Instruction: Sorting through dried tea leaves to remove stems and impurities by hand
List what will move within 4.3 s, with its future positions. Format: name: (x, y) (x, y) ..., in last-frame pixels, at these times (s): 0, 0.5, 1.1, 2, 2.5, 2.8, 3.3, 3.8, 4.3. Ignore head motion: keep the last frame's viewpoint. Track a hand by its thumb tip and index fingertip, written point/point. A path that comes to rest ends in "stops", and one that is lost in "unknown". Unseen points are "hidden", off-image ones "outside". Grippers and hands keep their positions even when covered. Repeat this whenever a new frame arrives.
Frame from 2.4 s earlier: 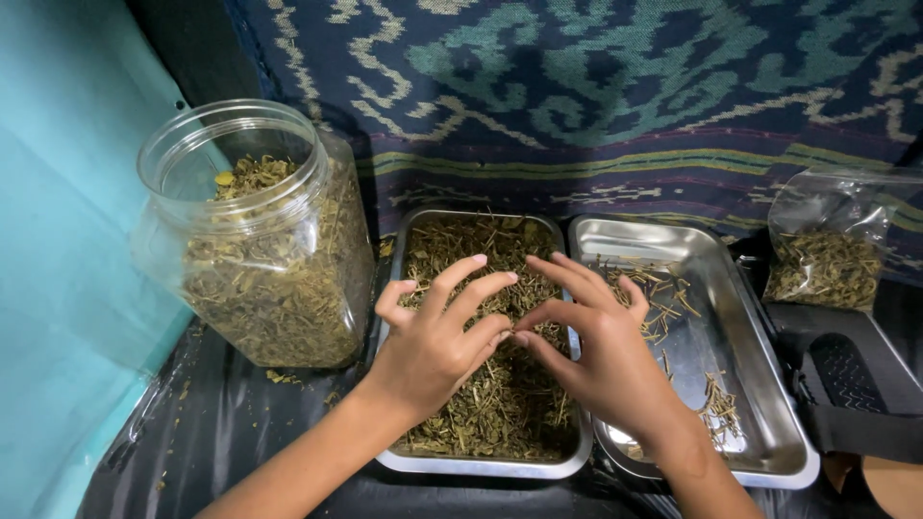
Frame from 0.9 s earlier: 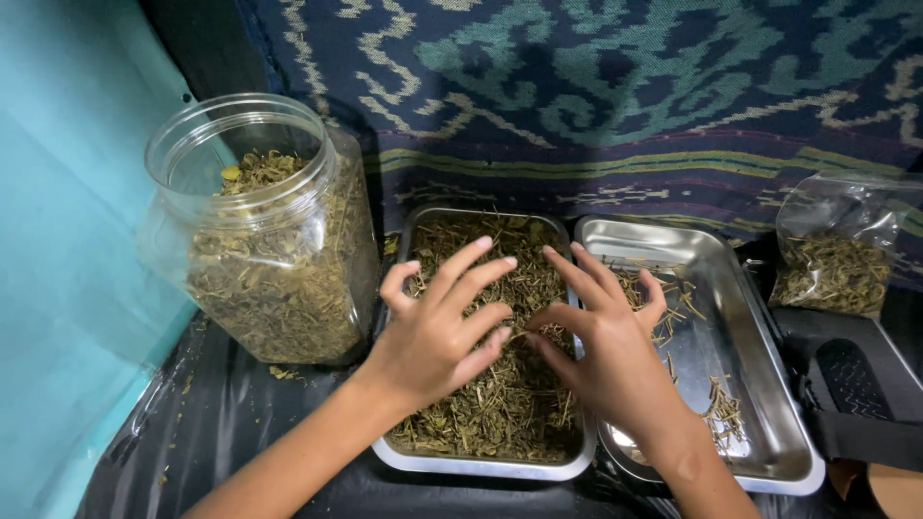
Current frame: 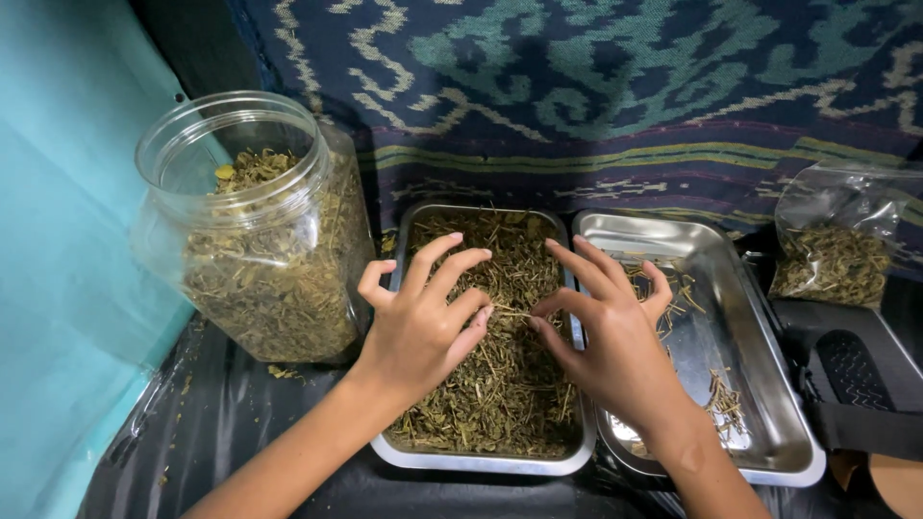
long thin tea stem: (512, 311) (515, 312) (650, 270) hidden hidden hidden hidden hidden hidden
left hand: (479, 306)/(478, 311) (477, 307)/(476, 311) (478, 306)/(476, 311) (474, 296)/(476, 305) (477, 303)/(472, 318) (483, 295)/(485, 300) (479, 293)/(478, 302) (499, 314)/(489, 307) (503, 315)/(499, 316)
right hand: (536, 325)/(536, 324) (535, 326)/(543, 326) (639, 275)/(648, 273) (635, 288)/(649, 271) (523, 347)/(523, 344) (563, 323)/(558, 308) (536, 334)/(537, 322) (523, 338)/(524, 336) (528, 331)/(524, 323)

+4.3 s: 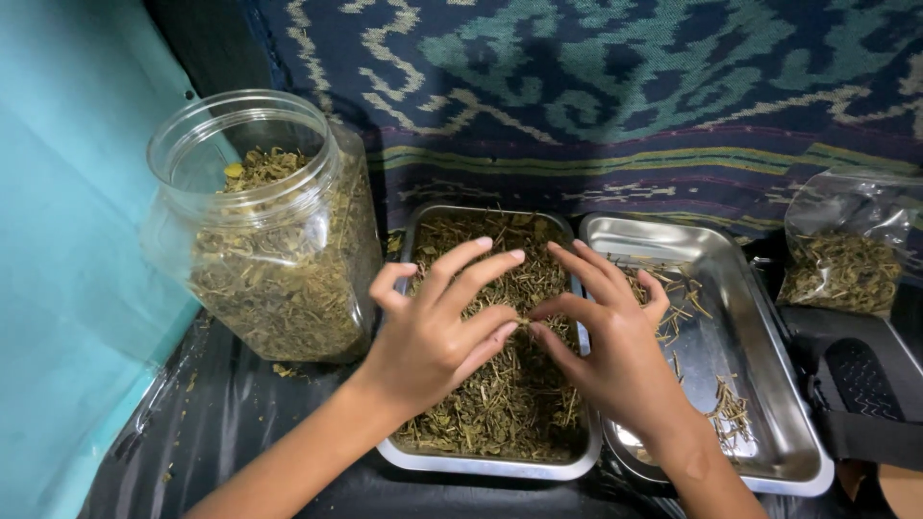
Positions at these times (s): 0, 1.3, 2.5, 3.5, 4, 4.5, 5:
left hand: (511, 318)/(507, 318) (485, 311)/(492, 297) (495, 235)/(479, 234) (478, 333)/(510, 329) (491, 314)/(504, 306) (482, 312)/(490, 301) (484, 313)/(488, 306)
right hand: (536, 333)/(532, 326) (517, 368)/(517, 316) (512, 371)/(516, 322) (544, 330)/(534, 311) (526, 337)/(529, 322) (517, 349)/(520, 330) (524, 345)/(523, 312)

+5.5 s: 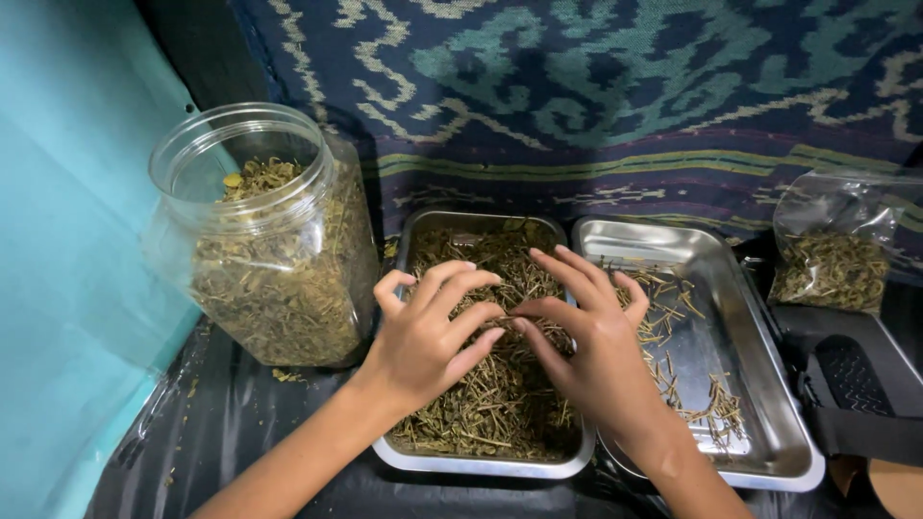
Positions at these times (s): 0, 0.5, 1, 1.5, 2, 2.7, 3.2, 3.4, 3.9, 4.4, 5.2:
left hand: (500, 324)/(496, 315) (489, 310)/(484, 315) (474, 292)/(474, 300) (473, 301)/(479, 304) (503, 330)/(495, 334) (474, 310)/(477, 310) (476, 312)/(478, 313) (475, 312)/(477, 313) (497, 333)/(493, 325) (484, 310)/(483, 315) (490, 317)/(483, 320)
right hand: (517, 326)/(515, 321) (522, 323)/(516, 318) (632, 271)/(646, 266) (538, 338)/(536, 337) (516, 341)/(515, 339) (594, 300)/(600, 287) (512, 353)/(512, 345) (502, 358)/(515, 351) (523, 335)/(524, 335) (537, 320)/(539, 306) (521, 357)/(518, 355)

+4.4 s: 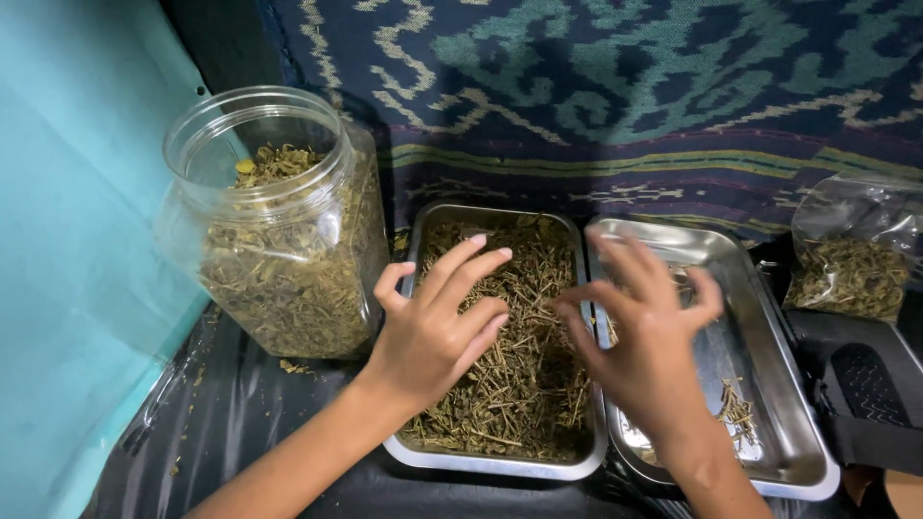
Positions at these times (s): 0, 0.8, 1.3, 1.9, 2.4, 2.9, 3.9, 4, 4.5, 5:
left hand: (499, 306)/(498, 312) (505, 314)/(498, 317) (514, 341)/(509, 332) (508, 320)/(503, 323) (501, 315)/(495, 321) (500, 311)/(491, 318) (508, 323)/(503, 318) (516, 333)/(506, 321) (513, 313)/(505, 326) (511, 322)/(508, 325)
right hand: (553, 318)/(555, 304) (534, 355)/(531, 353) (529, 343)/(528, 340) (533, 335)/(529, 326) (653, 302)/(660, 289) (546, 345)/(543, 328) (520, 351)/(523, 343) (537, 341)/(534, 336) (535, 336)/(538, 332) (541, 331)/(546, 333)

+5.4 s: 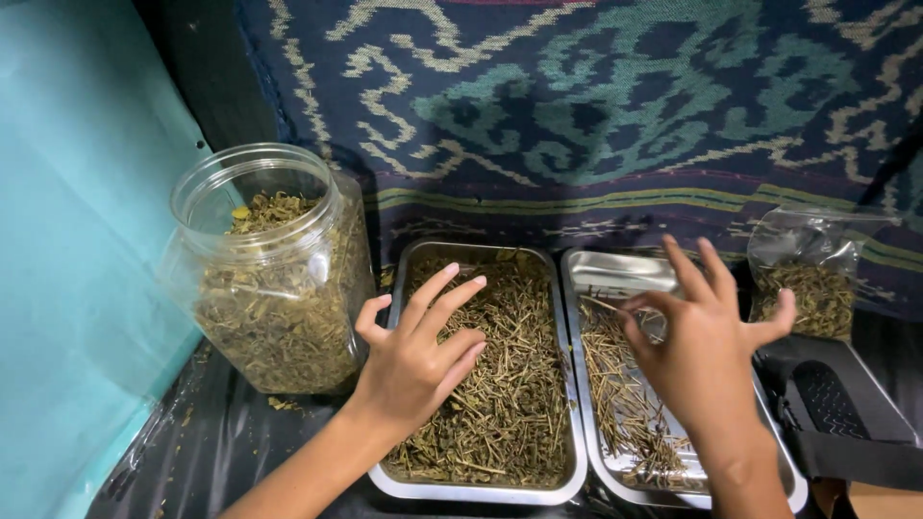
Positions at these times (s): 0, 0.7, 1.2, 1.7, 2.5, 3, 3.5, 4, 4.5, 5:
thin tea stem: hidden hidden (507, 347) (531, 332) hidden hidden hidden hidden hidden hidden
thin tea stem: hidden hidden hidden hidden hidden hidden hidden hidden (502, 352) (568, 301)
left hand: (479, 336)/(475, 343) (478, 338)/(476, 343) (487, 349)/(487, 341) (480, 345)/(476, 348) (489, 352)/(497, 351) (501, 358)/(499, 354) (476, 341)/(472, 342) (491, 370)/(478, 356) (486, 355)/(484, 355) (475, 342)/(476, 348)
right hand: (619, 335)/(617, 318) (528, 357)/(532, 348) (526, 361)/(521, 355) (543, 350)/(539, 337) (537, 354)/(529, 323) (513, 365)/(508, 360) (612, 310)/(626, 295) (559, 336)/(564, 319) (511, 357)/(506, 346) (587, 330)/(583, 315)

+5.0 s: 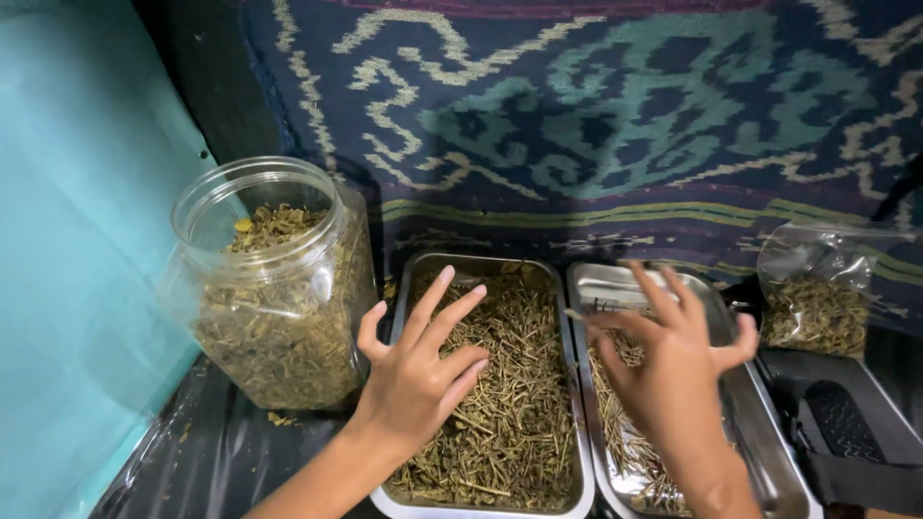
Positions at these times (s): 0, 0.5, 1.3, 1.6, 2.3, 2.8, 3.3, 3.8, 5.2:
left hand: (480, 358)/(481, 364) (479, 356)/(480, 361) (494, 364)/(493, 347) (497, 361)/(495, 359) (485, 353)/(486, 357) (484, 357)/(485, 364) (484, 366)/(483, 368) (502, 371)/(492, 353) (480, 353)/(478, 361)
right hand: (595, 347)/(590, 331) (610, 348)/(619, 334) (538, 370)/(531, 366) (526, 366)/(526, 365) (601, 354)/(598, 332) (587, 353)/(587, 336) (527, 360)/(533, 353) (538, 364)/(528, 352) (615, 370)/(624, 368)

